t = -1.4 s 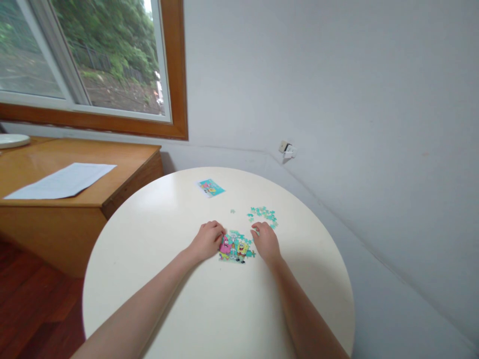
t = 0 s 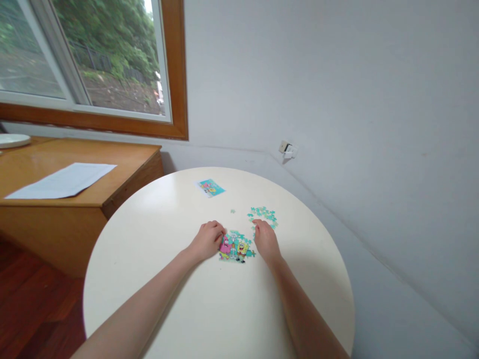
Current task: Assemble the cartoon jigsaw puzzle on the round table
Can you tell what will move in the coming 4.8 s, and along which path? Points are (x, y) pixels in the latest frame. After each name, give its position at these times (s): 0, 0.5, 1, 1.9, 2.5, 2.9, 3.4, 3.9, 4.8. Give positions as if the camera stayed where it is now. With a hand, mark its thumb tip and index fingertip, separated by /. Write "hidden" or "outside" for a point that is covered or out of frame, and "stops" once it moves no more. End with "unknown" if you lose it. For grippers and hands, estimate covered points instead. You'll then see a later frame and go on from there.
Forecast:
left hand: (219, 236)/(226, 238) (219, 236)/(226, 237) (219, 236)/(226, 237) (219, 236)/(226, 237) (219, 236)/(226, 237) (219, 236)/(226, 237) (219, 236)/(227, 236) (230, 242)/(235, 238) (233, 245)/(232, 245)
right hand: (260, 229)/(250, 222) (259, 228)/(250, 225) (253, 228)/(246, 229) (249, 227)/(241, 226) (249, 230)/(241, 226) (250, 232)/(239, 227) (244, 235)/(234, 228) (235, 240)/(228, 230) (235, 243)/(227, 231)

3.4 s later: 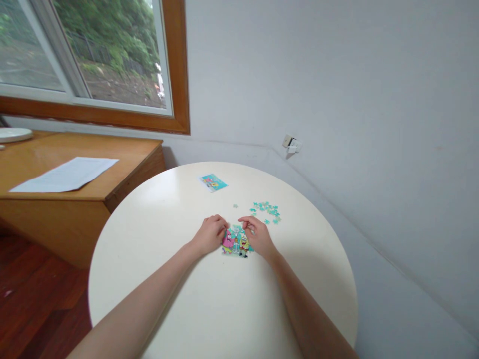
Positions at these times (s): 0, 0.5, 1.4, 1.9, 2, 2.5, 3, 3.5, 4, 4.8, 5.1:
left hand: (221, 230)/(229, 230) (233, 237)/(238, 233) (235, 240)/(234, 240) (235, 239)/(235, 238) (235, 239)/(235, 239) (234, 240)/(233, 240) stops
right hand: (247, 230)/(237, 223) (237, 235)/(231, 225) (237, 238)/(230, 226) (237, 235)/(232, 226) (238, 236)/(232, 227) (237, 236)/(230, 229) stops

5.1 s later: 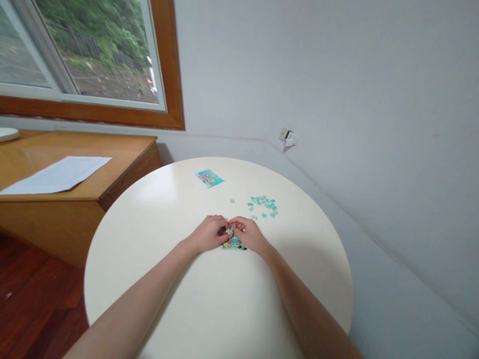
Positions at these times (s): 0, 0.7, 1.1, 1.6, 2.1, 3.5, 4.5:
left hand: (229, 234)/(229, 234) (229, 234)/(229, 234) (226, 234)/(227, 234) (220, 247)/(215, 243) (219, 248)/(215, 245) (217, 250)/(214, 244) (215, 253)/(214, 246)

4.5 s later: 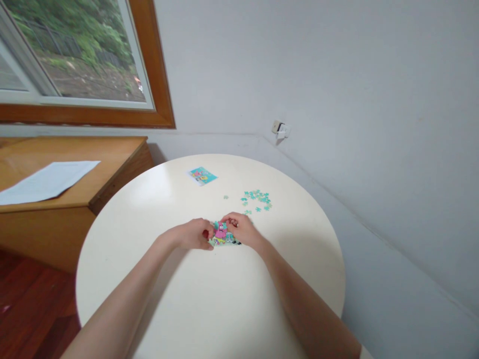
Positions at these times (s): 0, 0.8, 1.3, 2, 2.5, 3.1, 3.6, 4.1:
partly assembled cartoon jigsaw puzzle: (225, 234) (225, 234) (225, 234) (225, 234) (233, 241) stops
left hand: (210, 250)/(208, 243) (211, 249)/(209, 243) (210, 248)/(210, 242) (211, 246)/(210, 242) (224, 247)/(223, 248) (229, 245)/(221, 245) (224, 241)/(225, 243) (223, 241)/(229, 246)

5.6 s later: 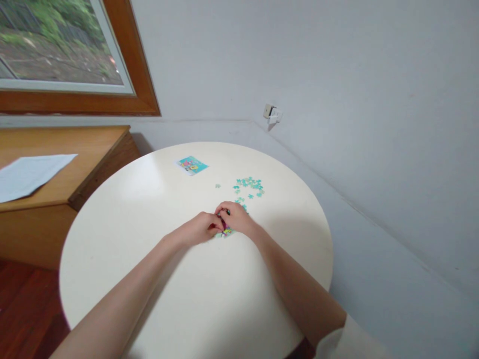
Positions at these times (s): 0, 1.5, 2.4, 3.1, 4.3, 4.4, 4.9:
left hand: (218, 231)/(221, 237) (219, 242)/(217, 240) (219, 242)/(221, 241) (220, 241)/(219, 244) (216, 235)/(223, 238) stops

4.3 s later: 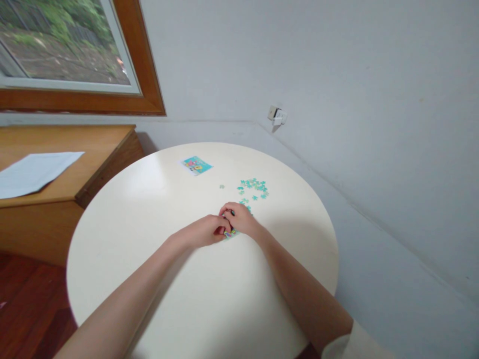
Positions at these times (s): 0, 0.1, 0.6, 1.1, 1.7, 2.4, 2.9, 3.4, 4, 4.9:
left hand: (220, 235)/(227, 239) (220, 237)/(226, 240) (219, 236)/(224, 240) (220, 237)/(223, 240) (219, 237)/(223, 240) (219, 235)/(224, 240) (219, 235)/(222, 240) (219, 234)/(222, 239) (210, 202)/(206, 202) (202, 198)/(197, 198)
right hand: (227, 214)/(219, 218) (227, 213)/(219, 218) (227, 214)/(219, 218) (227, 213)/(219, 218) (227, 213)/(219, 218) (227, 214)/(219, 218) (227, 213)/(219, 218) (227, 213)/(218, 217) (226, 213)/(219, 217) (243, 200)/(241, 194)

